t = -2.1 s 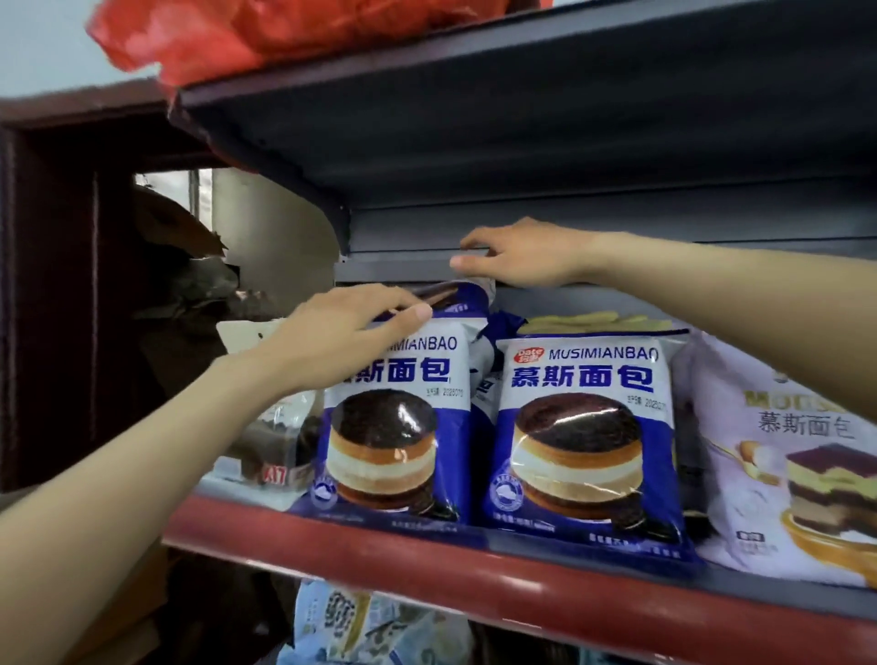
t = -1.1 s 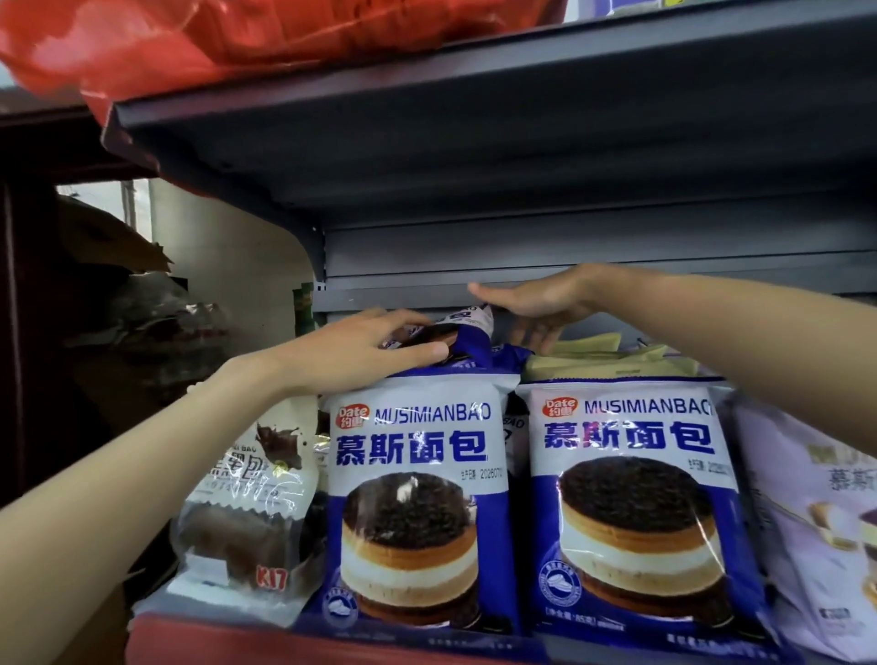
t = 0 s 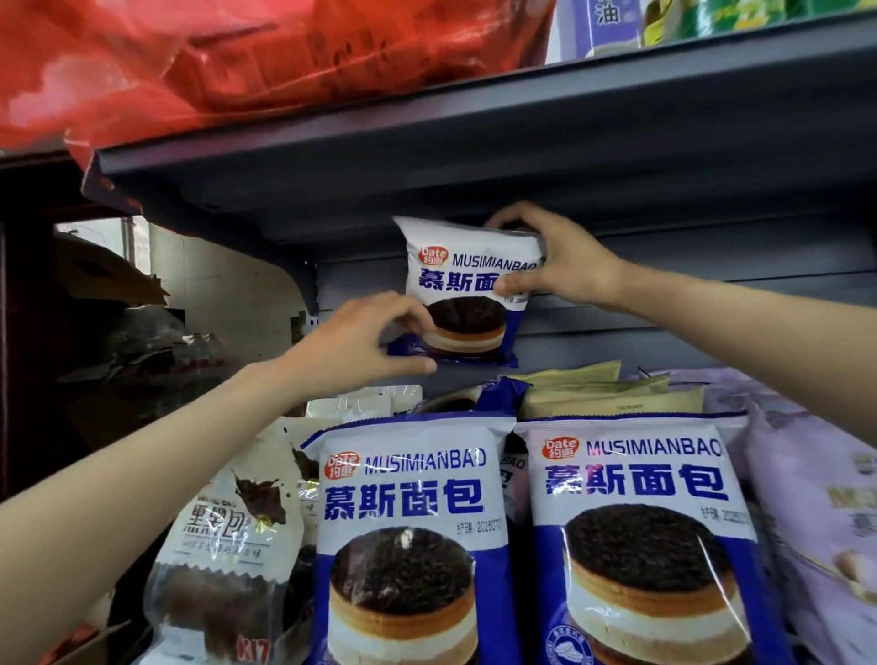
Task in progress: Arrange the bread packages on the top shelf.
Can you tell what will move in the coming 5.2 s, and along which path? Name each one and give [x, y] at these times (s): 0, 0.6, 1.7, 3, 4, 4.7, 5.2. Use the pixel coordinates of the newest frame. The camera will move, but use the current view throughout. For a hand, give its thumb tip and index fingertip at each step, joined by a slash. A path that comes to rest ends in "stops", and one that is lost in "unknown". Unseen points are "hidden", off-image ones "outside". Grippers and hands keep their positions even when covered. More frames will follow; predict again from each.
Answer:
blue mousse bread package: [466, 292] [472, 325] [456, 315] [476, 369] [466, 382] [476, 394] [464, 404]
left hand: [437, 365]/[434, 329] [457, 407]/[472, 378] [430, 303]/[384, 284] [458, 360]/[464, 384] [471, 460]/[484, 371] [451, 386]/[477, 335] [463, 370]/[468, 374]
right hand: [498, 293]/[490, 232] [496, 320]/[497, 273] [500, 309]/[500, 286] [482, 364]/[465, 328] [478, 387]/[466, 362] [490, 466]/[510, 453] [493, 376]/[479, 379]

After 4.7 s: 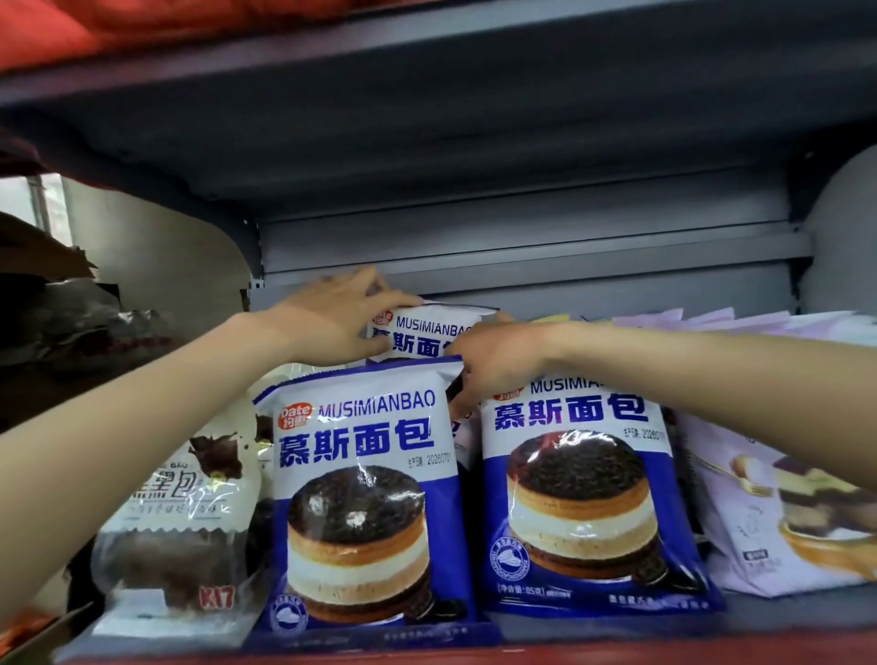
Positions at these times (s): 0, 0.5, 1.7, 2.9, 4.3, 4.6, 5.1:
blue mousse bread package: [363, 500] [363, 500] [390, 474] hidden hidden hidden hidden
blue mousse bread package: [582, 487] [582, 487] [637, 426] [407, 467] [403, 481] stops
yellow mousse bread package: [557, 345] [557, 345] [557, 345] [557, 345] [559, 427] [547, 425] [557, 431]
left hand: [402, 339]/[427, 288] [411, 319]/[419, 327] [413, 485]/[423, 323] [394, 449]/[333, 362] [506, 573]/[475, 422] [504, 570]/[470, 422] [505, 572]/[467, 425]
right hand: [442, 412]/[462, 399] [443, 327]/[430, 330] [624, 433]/[578, 328] [398, 489]/[457, 359] [598, 535]/[542, 414] [600, 522]/[579, 446] [585, 494]/[502, 476]

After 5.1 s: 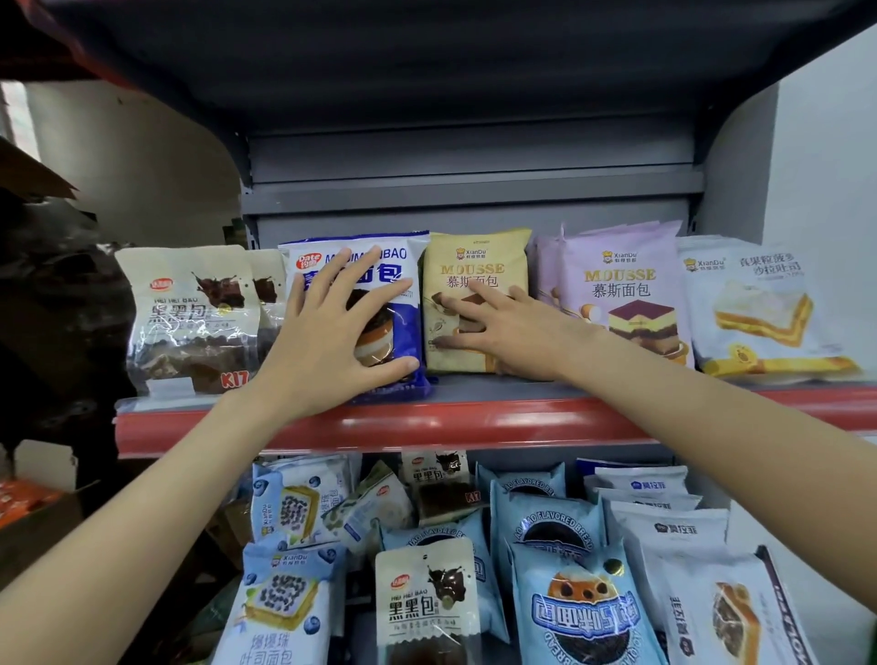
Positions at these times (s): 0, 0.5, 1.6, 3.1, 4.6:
cream and clear chocolate bread package: [192, 325] [192, 325] [192, 325] [196, 328] [215, 336]
cream and clear chocolate bread package: hidden hidden hidden [243, 303] [289, 306]
left hand: [416, 356]/[404, 278] [410, 359]/[402, 278] [111, 342]/[108, 297] [247, 328]/[252, 338] [280, 302]/[289, 298]
right hand: [489, 343]/[432, 330] [508, 333]/[443, 336] [132, 381]/[132, 313] [135, 329]/[210, 294] [136, 329]/[212, 295]

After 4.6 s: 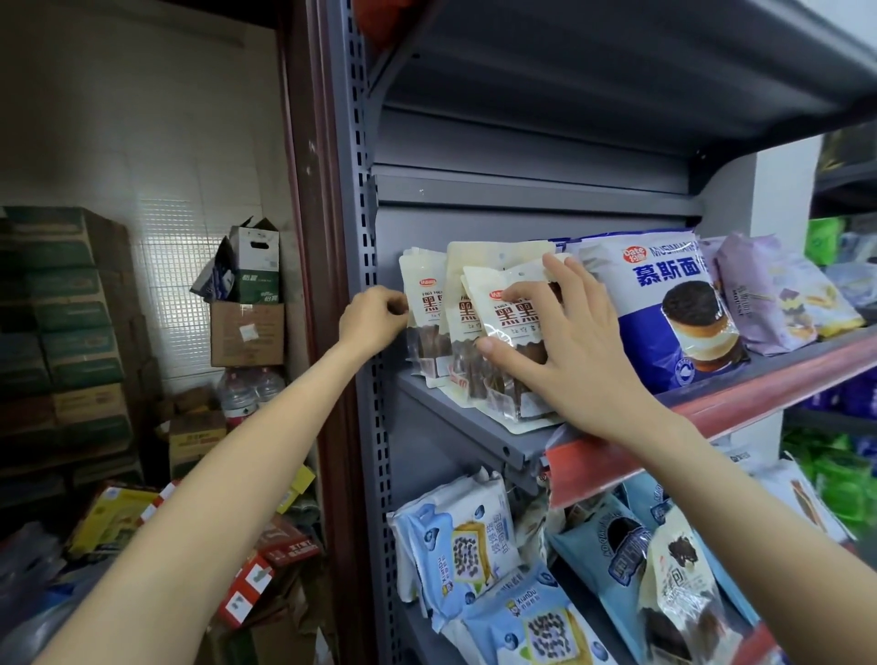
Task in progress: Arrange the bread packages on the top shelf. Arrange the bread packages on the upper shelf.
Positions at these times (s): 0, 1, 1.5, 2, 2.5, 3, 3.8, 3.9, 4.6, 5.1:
cream and clear chocolate bread package: [521, 343] [540, 328] [523, 321] [534, 320] [570, 389] stops
light blue blueberry toast package: [541, 631] [541, 631] [541, 631] [541, 631] [541, 631] [541, 631] outside outside outside outside
left hand: [414, 308]/[415, 304] [415, 285]/[384, 278] [549, 361]/[467, 284] [539, 371]/[470, 293] [535, 360]/[526, 336] outside [506, 657]/[467, 652] [490, 661]/[450, 659] [531, 642]/[495, 634] [527, 639]/[452, 640]
right hand: [487, 339]/[500, 294] [516, 362]/[520, 274] [530, 372]/[514, 294] [540, 373]/[526, 299] [706, 358]/[693, 322] outside outside/[548, 602] outside/[541, 608] outside/[566, 625] [555, 625]/[528, 576]

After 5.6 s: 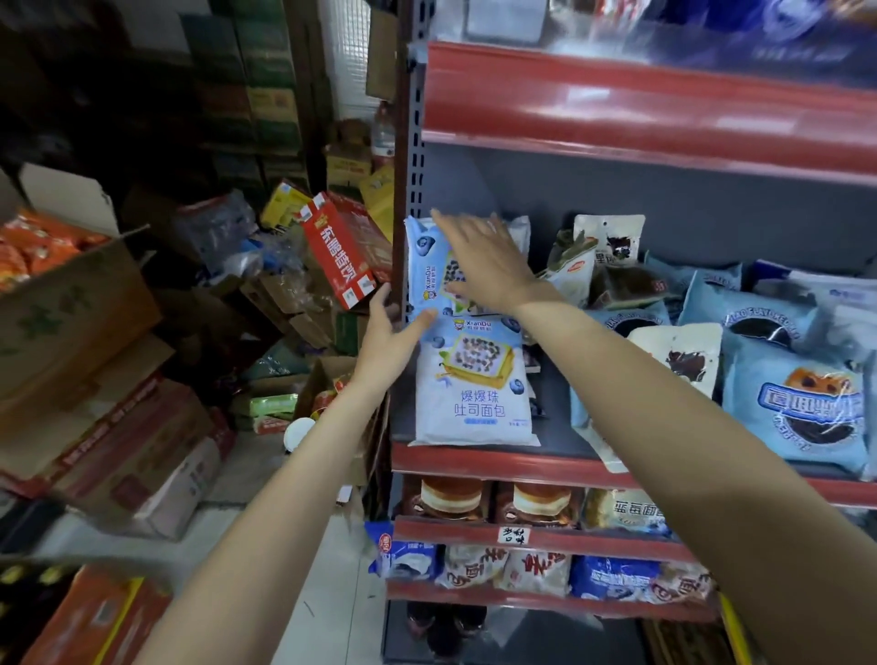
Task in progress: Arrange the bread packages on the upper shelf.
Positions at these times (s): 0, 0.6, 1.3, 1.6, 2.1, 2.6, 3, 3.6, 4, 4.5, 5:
light blue blueberry toast package: [474, 377] [474, 377] [477, 379] [480, 382] [481, 380] [456, 381] [466, 382] [461, 375] [469, 390] [457, 391] [451, 392]
left hand: [430, 304]/[385, 281] [457, 303]/[456, 283] [467, 314]/[456, 320] [472, 336]/[461, 334] [482, 334]/[468, 336] [457, 321]/[430, 283] [468, 326]/[417, 289] [460, 327]/[432, 301] [471, 334]/[428, 300] [452, 339]/[414, 282] [451, 338]/[388, 285]
right hand: [447, 286]/[438, 213] [481, 294]/[474, 241] [466, 273]/[455, 227] [469, 269]/[459, 238] [471, 285]/[468, 245] [492, 265]/[499, 203] [461, 269]/[471, 218] [463, 281]/[427, 240] [485, 270]/[476, 219] [481, 269]/[477, 230] [424, 416]/[459, 313]

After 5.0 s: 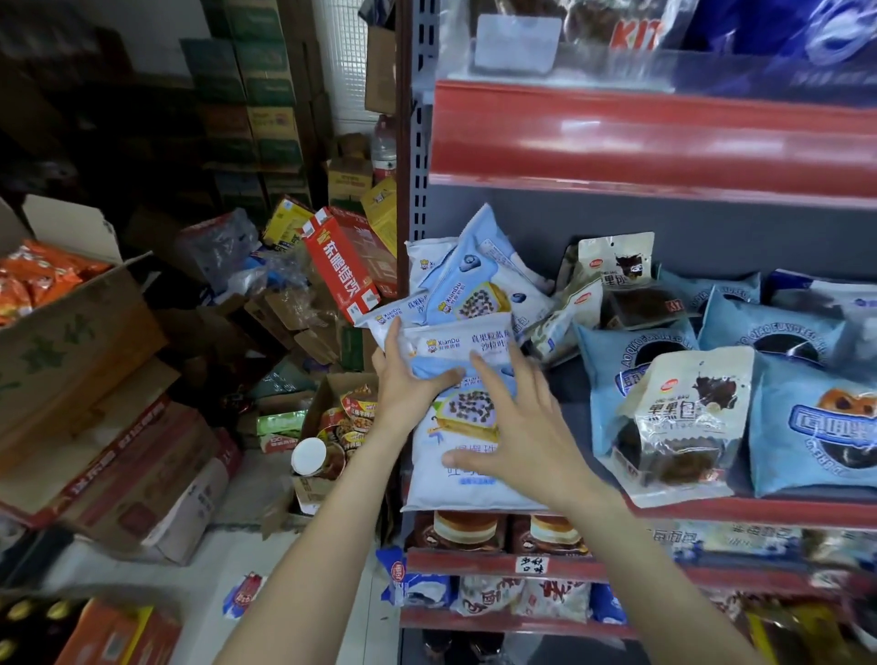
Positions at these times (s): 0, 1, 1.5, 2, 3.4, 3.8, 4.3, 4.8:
light blue blueberry toast package: [466, 425] [482, 399] [502, 401] [509, 405] [509, 405] [506, 406] [431, 367] [454, 358]
light blue blueberry toast package: [476, 278] [476, 278] [476, 278] [472, 275] [545, 287] [544, 288] [543, 292] [539, 284]
white salad toast package: [395, 318] [407, 327] [411, 324] [409, 309] [475, 282] [493, 271] stops
left hand: [463, 367]/[397, 314] [427, 327]/[418, 314] [427, 353]/[393, 302] [440, 330]/[382, 286] [430, 300]/[416, 249] [509, 362]/[439, 322] [426, 341]/[365, 284] [469, 340]/[386, 289]
right hand: [439, 455]/[471, 344] [465, 420]/[524, 329] [498, 412]/[531, 338] [466, 301]/[430, 255] [539, 316]/[537, 254] [540, 321]/[538, 260] [545, 323]/[545, 260] [559, 319]/[540, 270]

